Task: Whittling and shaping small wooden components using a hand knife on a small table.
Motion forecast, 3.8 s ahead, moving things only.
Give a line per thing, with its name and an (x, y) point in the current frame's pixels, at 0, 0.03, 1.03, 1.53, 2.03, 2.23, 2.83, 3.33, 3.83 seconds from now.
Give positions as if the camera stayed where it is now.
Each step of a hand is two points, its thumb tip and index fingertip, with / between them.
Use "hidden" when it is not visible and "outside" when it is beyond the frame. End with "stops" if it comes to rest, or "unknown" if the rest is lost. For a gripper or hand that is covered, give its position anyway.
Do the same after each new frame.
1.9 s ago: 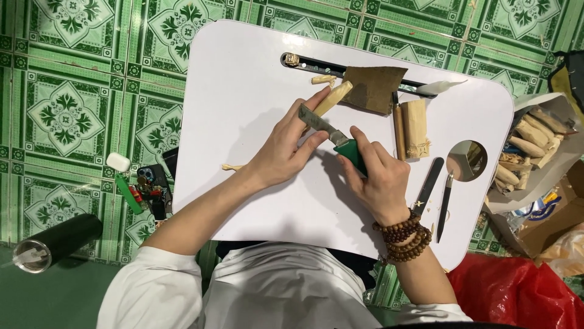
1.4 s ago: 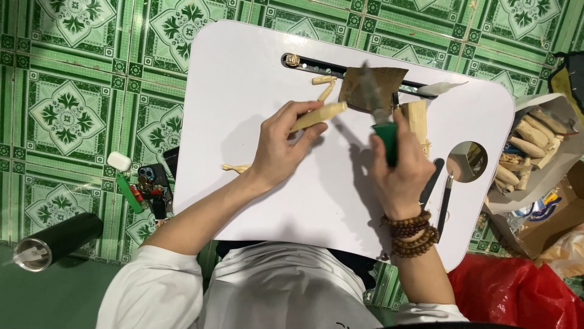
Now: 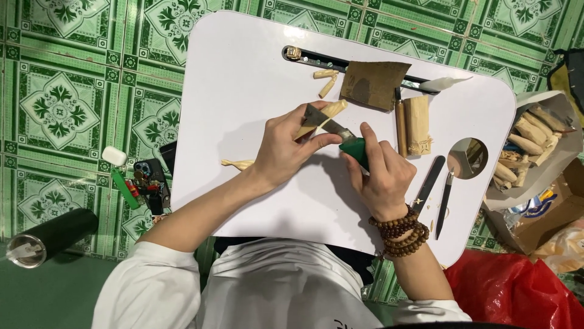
green-handled knife: (348, 138) (354, 137) (340, 148) (344, 141) (365, 125) (347, 136) (342, 143) (383, 118) (384, 116)
tapered pale wood block: (319, 118) (319, 120) (327, 119) (325, 122) (320, 121) (322, 120) (327, 120) (322, 122) (324, 106)
left hand: (340, 138)/(332, 109) (339, 137)/(331, 113) (334, 155)/(340, 111) (342, 149)/(335, 119) (334, 138)/(336, 110) (334, 141)/(335, 105) (335, 144)/(334, 114) (339, 135)/(327, 125) (329, 131)/(326, 77)
right hand: (351, 150)/(369, 124) (357, 148)/(375, 123) (337, 159)/(346, 135) (343, 155)/(356, 129) (359, 142)/(373, 121) (344, 152)/(356, 130) (342, 155)/(353, 131) (374, 136)/(390, 117) (382, 133)/(381, 124)

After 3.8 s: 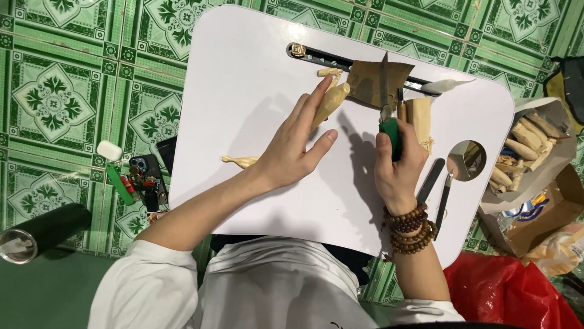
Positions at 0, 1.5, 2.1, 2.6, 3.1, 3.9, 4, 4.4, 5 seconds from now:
green-handled knife: (386, 117) (358, 127) (366, 126) (341, 142) (346, 140) (358, 128) (350, 135) (342, 146) (345, 142)
tapered pale wood block: (328, 105) (322, 112) (323, 114) (327, 119) (328, 121) (322, 123) (325, 119) stops
left hand: (333, 130)/(331, 75) (336, 120)/(328, 129) (325, 115)/(336, 117) (339, 145)/(338, 113) (343, 148)/(335, 122) (340, 145)/(332, 121) (338, 144)/(331, 119) (342, 157)/(342, 106) (341, 150)/(332, 124)
right hand: (384, 133)/(383, 125) (351, 144)/(369, 126) (360, 141)/(372, 126) (338, 156)/(349, 134) (346, 154)/(358, 132) (350, 143)/(365, 124) (346, 148)/(360, 128) (342, 160)/(349, 138) (344, 155)/(357, 132)

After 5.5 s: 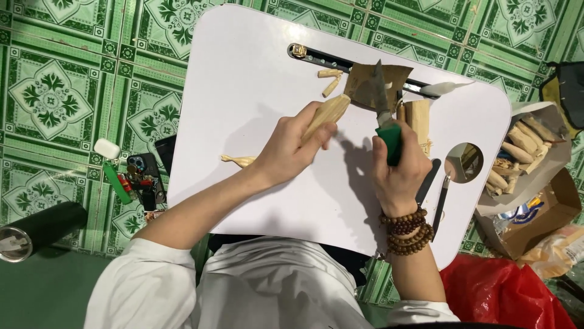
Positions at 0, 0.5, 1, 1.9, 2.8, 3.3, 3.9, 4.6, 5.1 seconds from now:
green-handled knife: (385, 122) (344, 140) (342, 145) (396, 113) (342, 145) (347, 142) (335, 133) stops
tapered pale wood block: (326, 117) (323, 117) (330, 115) (325, 124) (334, 119) (333, 125) (315, 110) (302, 98) (308, 89)
left hand: (334, 128)/(335, 123) (334, 141)/(333, 112) (338, 145)/(341, 105) (340, 135)/(331, 126) (340, 145)/(350, 102) (342, 142)/(350, 117) (322, 118)/(317, 107) (309, 106)/(303, 99) (312, 103)/(312, 95)
right hand: (375, 139)/(389, 123) (341, 155)/(353, 135) (341, 156)/(349, 135) (380, 132)/(396, 116) (338, 156)/(351, 137) (344, 154)/(361, 138) (340, 153)/(358, 136) (251, 217)/(246, 201) (248, 211)/(250, 196)

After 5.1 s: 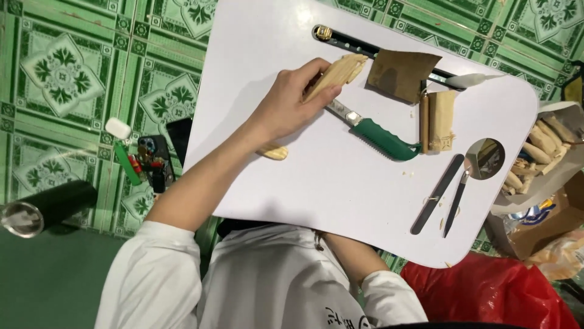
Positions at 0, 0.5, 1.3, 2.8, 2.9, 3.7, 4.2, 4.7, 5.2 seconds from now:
tapered pale wood block: (334, 77) (336, 90) (327, 99) (336, 105) (337, 104) (331, 98) (327, 99) (333, 92) (330, 97)
left hand: (339, 92)/(337, 84) (340, 102)/(346, 80) (323, 83)/(352, 82) (357, 124)/(360, 99) (358, 124)/(359, 101) (346, 113)/(352, 81) (349, 105)/(346, 94) (350, 117)/(346, 74) (351, 111)/(347, 82)
right hand: (260, 201)/(263, 187) (254, 216)/(265, 204) (366, 141)/(385, 119) (355, 141)/(374, 118) (354, 141)/(374, 119) (350, 143)/(365, 121) (352, 137)/(370, 117) (355, 138)/(368, 116) (358, 135)/(371, 112)

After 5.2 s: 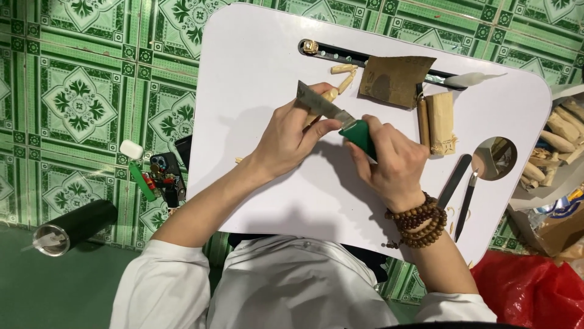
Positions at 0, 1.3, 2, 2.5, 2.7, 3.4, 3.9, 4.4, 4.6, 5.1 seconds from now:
green-handled knife: (349, 123) (347, 126) (350, 118) (348, 120) (364, 108) (349, 118) (399, 82) (355, 124) (353, 126) (362, 120)
left hand: (340, 120)/(334, 90) (344, 131)/(337, 84) (342, 120)/(331, 89) (344, 122)/(333, 92) (343, 116)/(330, 102) (342, 117)/(337, 86) (340, 108)/(327, 102) (322, 109)/(339, 76) (342, 124)/(339, 74) (339, 116)/(326, 95)
right hand: (351, 141)/(364, 117) (349, 145)/(358, 120) (351, 136)/(365, 115) (350, 138)/(362, 115) (359, 130)/(376, 108) (350, 136)/(364, 113) (382, 115)/(405, 96) (357, 143)/(368, 120) (356, 143)/(365, 120) (364, 133)/(383, 113)

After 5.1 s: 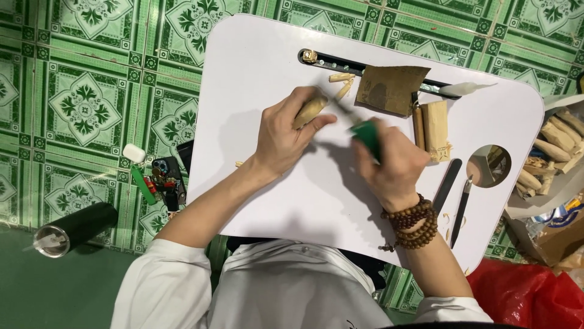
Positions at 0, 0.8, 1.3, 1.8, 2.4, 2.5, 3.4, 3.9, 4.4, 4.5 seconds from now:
green-handled knife: (358, 124) (397, 105) (387, 107) (367, 104) (368, 106) (369, 107) (351, 125) (350, 119) (345, 125) (342, 125)
tapered pale wood block: (309, 112) (344, 132) (323, 111) (316, 107) (319, 109) (317, 107) (307, 103) (305, 103) (311, 107) (311, 106)
left hand: (335, 120)/(322, 99) (354, 146)/(356, 117) (316, 97)/(341, 109) (309, 91)/(335, 90) (318, 105)/(334, 93) (314, 101)/(332, 90) (338, 129)/(321, 97) (342, 117)/(313, 107) (342, 133)/(317, 114) (341, 135)/(317, 114)
right hand: (360, 137)/(378, 118) (370, 135)/(368, 130) (366, 128)/(370, 118) (375, 122)/(369, 109) (378, 125)/(368, 115) (376, 129)/(371, 113) (357, 137)/(362, 112) (356, 133)/(365, 108) (351, 140)/(357, 113) (350, 140)/(355, 114)

